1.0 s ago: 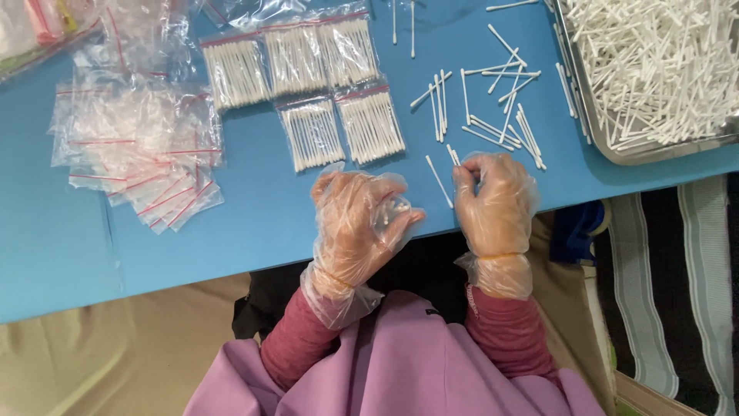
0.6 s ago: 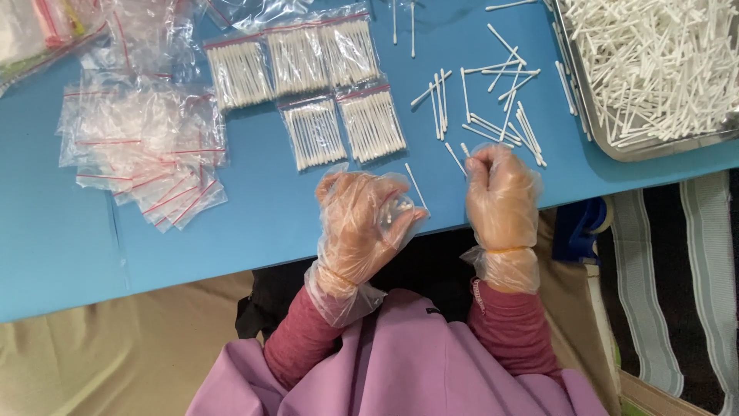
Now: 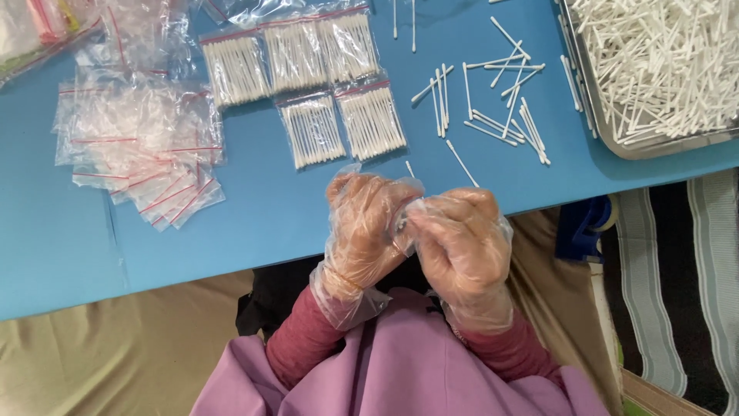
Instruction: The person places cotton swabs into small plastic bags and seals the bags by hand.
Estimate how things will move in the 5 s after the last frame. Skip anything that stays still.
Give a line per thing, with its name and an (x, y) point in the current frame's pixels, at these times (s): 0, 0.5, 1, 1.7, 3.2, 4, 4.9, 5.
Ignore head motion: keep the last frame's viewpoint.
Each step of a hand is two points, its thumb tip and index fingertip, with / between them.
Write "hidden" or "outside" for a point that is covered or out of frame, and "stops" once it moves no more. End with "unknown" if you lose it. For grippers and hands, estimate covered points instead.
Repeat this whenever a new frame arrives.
small clear zip bag of cotton swabs: (403, 217) (374, 207) (386, 208) (396, 209) (384, 211) (401, 182) (392, 186) (397, 188)
white cotton swab: (412, 173) (406, 175) (453, 196) hidden hidden hidden hidden hidden
white cotton swab: (463, 164) (463, 164) (463, 164) (458, 150) hidden hidden hidden hidden
left hand: (428, 197)/(425, 190) (408, 203)/(384, 182) (415, 205)/(396, 186) (425, 210)/(409, 187) (416, 217)/(399, 186) (400, 205)/(391, 198) (387, 206)/(376, 214) (385, 208)/(377, 211)
right hand: (412, 213)/(406, 216) (411, 180)/(420, 185) (460, 192)/(474, 160) (455, 168)/(450, 162) (424, 204)/(407, 192) (398, 204)/(406, 207) (394, 210)/(401, 218) (385, 220)/(405, 224)

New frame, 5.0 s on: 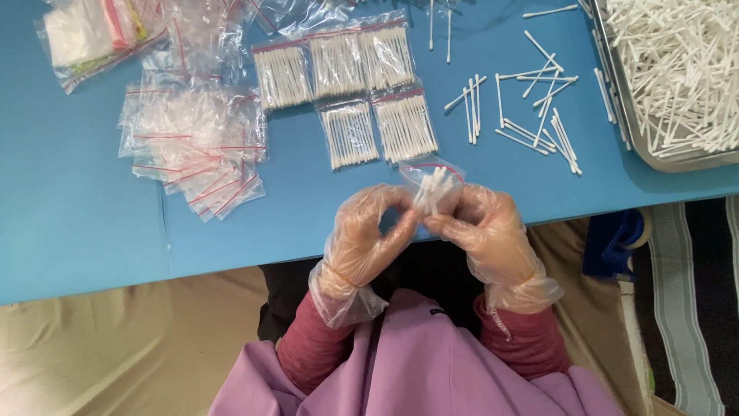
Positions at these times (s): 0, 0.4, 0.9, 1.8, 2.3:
small clear zip bag of cotton swabs: (432, 188) (418, 195) (429, 190) (438, 202) (436, 209)
left hand: (420, 207)/(412, 209) (419, 211)/(408, 214) (414, 205)/(408, 208) (427, 216)/(420, 215) (437, 221)/(432, 227)
right hand: (418, 219)/(438, 223) (417, 218)/(425, 219) (424, 213)/(432, 222) (427, 220)/(440, 210) (430, 230)/(445, 224)

